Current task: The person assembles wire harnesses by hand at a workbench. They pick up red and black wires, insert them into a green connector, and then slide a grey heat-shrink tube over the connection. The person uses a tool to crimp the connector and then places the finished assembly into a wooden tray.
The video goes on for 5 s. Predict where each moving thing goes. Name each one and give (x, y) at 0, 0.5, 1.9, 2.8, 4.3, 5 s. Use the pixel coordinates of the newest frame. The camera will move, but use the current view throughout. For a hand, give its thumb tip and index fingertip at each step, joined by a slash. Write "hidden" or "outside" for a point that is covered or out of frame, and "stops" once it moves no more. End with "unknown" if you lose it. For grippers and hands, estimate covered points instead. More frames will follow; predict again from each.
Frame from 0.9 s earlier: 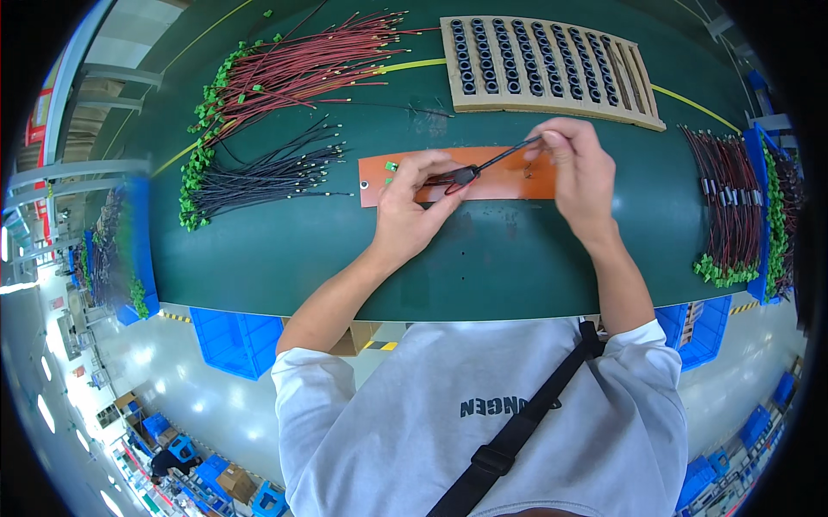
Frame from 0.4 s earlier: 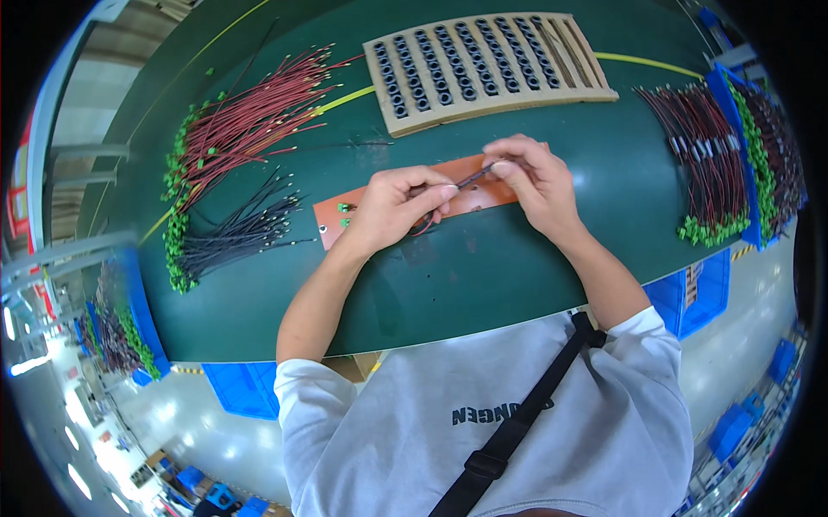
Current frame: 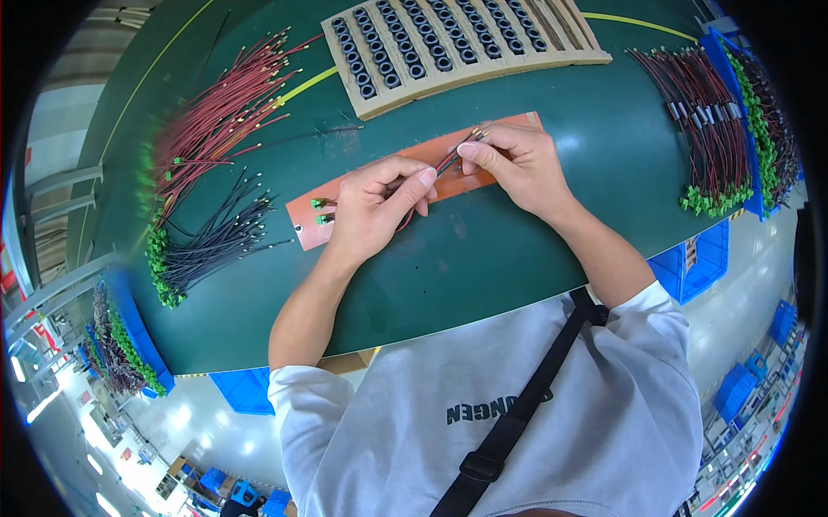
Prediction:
red and black wires with green connectors: (441, 167) (441, 170) (429, 176) (440, 169) (504, 146) (507, 141)
left hand: (426, 175)/(433, 177) (429, 175)/(435, 178) (395, 200)/(397, 194) (411, 186)/(402, 184) (492, 152)/(489, 150) (501, 147)/(495, 156)
right hand: (460, 149)/(463, 160) (460, 149)/(464, 162) (470, 150)/(491, 154) (475, 155)/(490, 158) (516, 138)/(533, 149) (508, 128)/(531, 144)

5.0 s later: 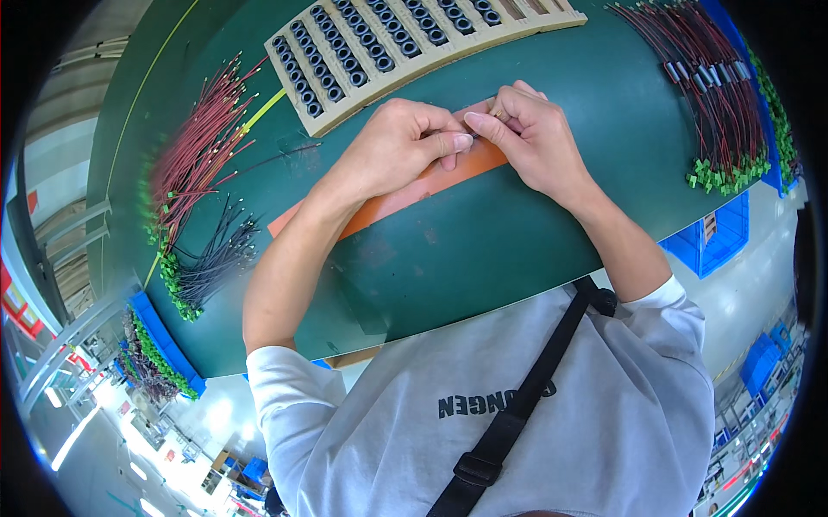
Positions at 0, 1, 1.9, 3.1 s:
red and black wires with green connectors: (471, 133) (418, 154) (414, 172) (416, 167)
left hand: (465, 141)/(461, 151) (398, 176)/(404, 155) (393, 182)/(406, 171) (396, 191)/(404, 165)

